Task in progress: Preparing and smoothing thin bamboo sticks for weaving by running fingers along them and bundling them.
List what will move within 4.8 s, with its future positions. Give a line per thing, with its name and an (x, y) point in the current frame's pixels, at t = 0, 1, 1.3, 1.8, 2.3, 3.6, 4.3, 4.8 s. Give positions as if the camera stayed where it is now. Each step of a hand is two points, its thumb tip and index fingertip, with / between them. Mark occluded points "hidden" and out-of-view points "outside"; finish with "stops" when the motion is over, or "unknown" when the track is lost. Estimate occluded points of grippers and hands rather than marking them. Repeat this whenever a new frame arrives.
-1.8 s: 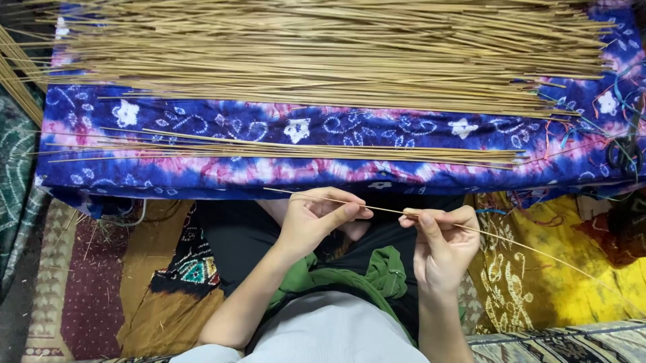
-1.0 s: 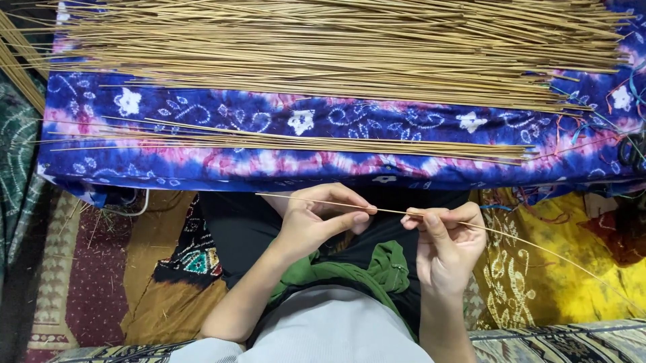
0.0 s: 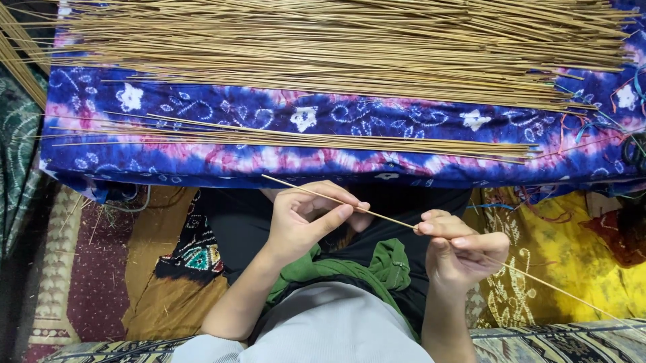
single thin bamboo stick: (444, 239) (447, 234) (445, 234) (445, 235) (445, 235) (450, 234) stops
left hand: (350, 208)/(355, 203) (346, 204)/(346, 196) (341, 203)/(343, 197) (332, 195)/(334, 190) (340, 203)/(339, 198) (334, 197)/(338, 192) (338, 196)/(348, 192) (340, 199)/(346, 194)
right hand: (439, 240)/(463, 243) (434, 234)/(456, 237) (431, 232)/(453, 236) (427, 232)/(448, 236) (426, 232)/(446, 235) (433, 231)/(454, 234) (437, 225)/(455, 229) (433, 229)/(450, 234)

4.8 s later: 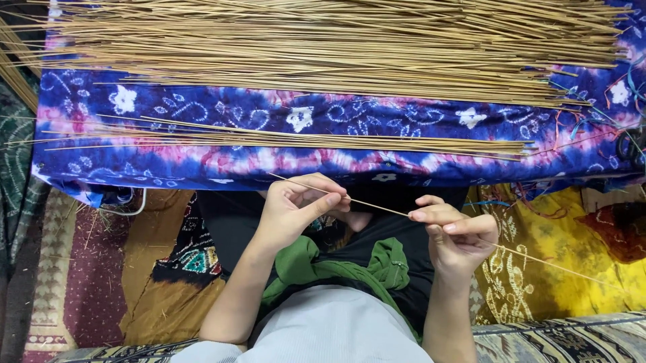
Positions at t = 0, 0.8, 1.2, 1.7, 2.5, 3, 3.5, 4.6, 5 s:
single thin bamboo stick: (446, 228) (446, 230) (446, 231) (449, 221) (440, 226) (440, 223) (439, 218) (436, 211) (430, 215)
left hand: (338, 198)/(344, 193) (342, 208)/(346, 198) (339, 201)/(341, 198) (328, 187)/(342, 191) (357, 208)/(361, 205) (348, 199)/(359, 197) (347, 198)/(357, 195) (358, 215)/(358, 196) (351, 212)/(351, 205)
right hand: (431, 227)/(449, 232) (437, 230)/(455, 234) (433, 231)/(451, 237) (445, 221)/(462, 225) (421, 224)/(439, 228) (423, 223)/(441, 227) (428, 216)/(446, 223) (415, 208)/(428, 210) (415, 214)/(429, 216)

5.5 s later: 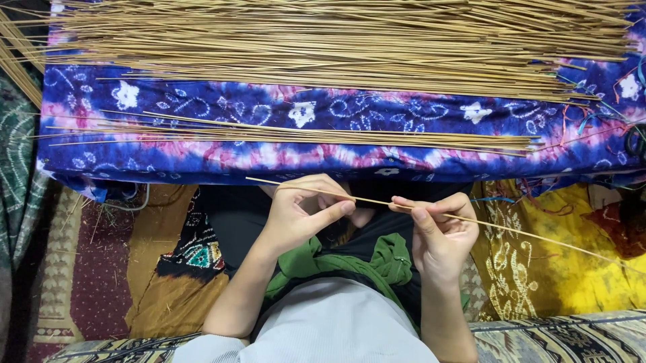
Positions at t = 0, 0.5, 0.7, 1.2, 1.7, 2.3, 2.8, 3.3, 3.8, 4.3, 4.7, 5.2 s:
single thin bamboo stick: (436, 213) (440, 212) (442, 210) (477, 205) (494, 214) (501, 219) (482, 210) (440, 199) (415, 180) (349, 156) (317, 157) (297, 146)
left hand: (352, 206)/(349, 207) (350, 205)/(354, 183) (345, 194)/(348, 190) (330, 176)/(335, 171) (327, 172)/(332, 154) (353, 189)/(350, 174) (300, 160)/(320, 161) (359, 183)/(367, 181) (310, 161)/(320, 162) (203, 146)/(216, 141) (307, 152)/(315, 155) (298, 139)/(240, 121)
right hand: (418, 211)/(432, 213) (424, 208)/(437, 211) (426, 205)/(438, 208) (481, 203)/(496, 207) (484, 207)/(499, 215) (489, 214)/(513, 216) (483, 206)/(498, 211) (423, 194)/(442, 199) (444, 182)/(464, 187) (499, 176)/(526, 174) (449, 161)/(485, 158) (405, 154)/(409, 144)

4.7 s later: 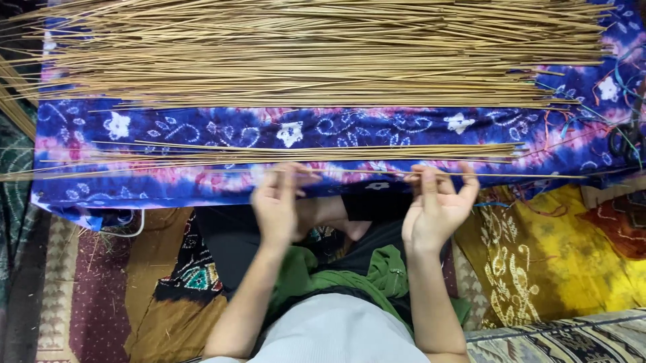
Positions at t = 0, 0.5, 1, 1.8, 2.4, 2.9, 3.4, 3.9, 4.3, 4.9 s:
single thin bamboo stick: (303, 170) (283, 160) hidden hidden hidden hidden hidden hidden hidden hidden
left hand: (293, 167)/(301, 169) (284, 154)/(227, 139) (287, 163)/(288, 152) (290, 148)/(293, 150) (274, 146)/(273, 148) (283, 150)/(282, 149) (284, 151)/(282, 149) (279, 150)/(281, 146) (276, 149)/(278, 149) (267, 147)/(267, 147)
right hand: (431, 169)/(466, 164) (389, 164)/(392, 154) (427, 153)/(428, 156) (392, 155)/(392, 155) (407, 154)/(406, 152) (403, 158)/(404, 156) (406, 158)/(406, 158) (410, 154)/(409, 152) (423, 153)/(421, 150) (418, 155)/(422, 149)

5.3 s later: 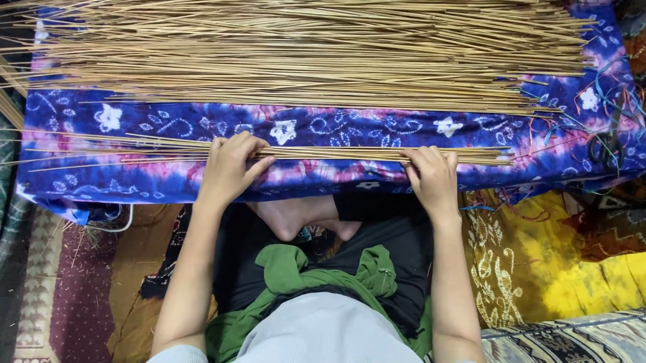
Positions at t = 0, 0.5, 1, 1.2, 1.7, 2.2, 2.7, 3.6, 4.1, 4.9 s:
left hand: (272, 161)/(267, 151) (276, 162)/(273, 151) (273, 152)/(271, 152) (272, 155)/(272, 153) (278, 161)/(277, 153) (282, 159)/(278, 154) (278, 161)/(277, 158) (274, 160)/(273, 156) (277, 159)/(280, 151) (279, 164)/(279, 151)

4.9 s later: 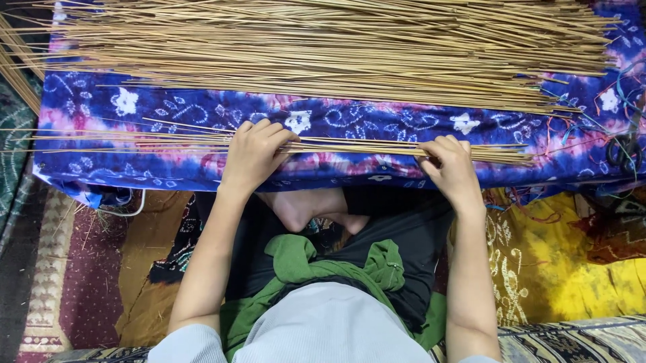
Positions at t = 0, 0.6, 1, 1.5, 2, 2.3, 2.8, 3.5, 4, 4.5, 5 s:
small bundle of bamboo sticks: (308, 145) (307, 145) (308, 143) (307, 141) (306, 139) (307, 140) (306, 146) (311, 162) (310, 150) (307, 139) (310, 147)
left hand: (290, 154)/(291, 141) (293, 153)/(291, 145) (294, 146)/(292, 141) (295, 145)/(289, 136) (302, 145)/(299, 131) (296, 139)/(292, 134) (290, 144)/(286, 144) (293, 156)/(295, 156) (291, 153)/(294, 141) (286, 131)/(290, 131) (285, 144)/(288, 142)
right hand: (417, 160)/(417, 152) (422, 160)/(420, 151) (415, 160)/(423, 148) (416, 155)/(416, 149) (421, 152)/(422, 147) (426, 152)/(427, 140) (418, 158)/(418, 150) (428, 180)/(428, 161) (423, 159)/(426, 151) (426, 160)/(432, 148) (427, 163)/(437, 154)

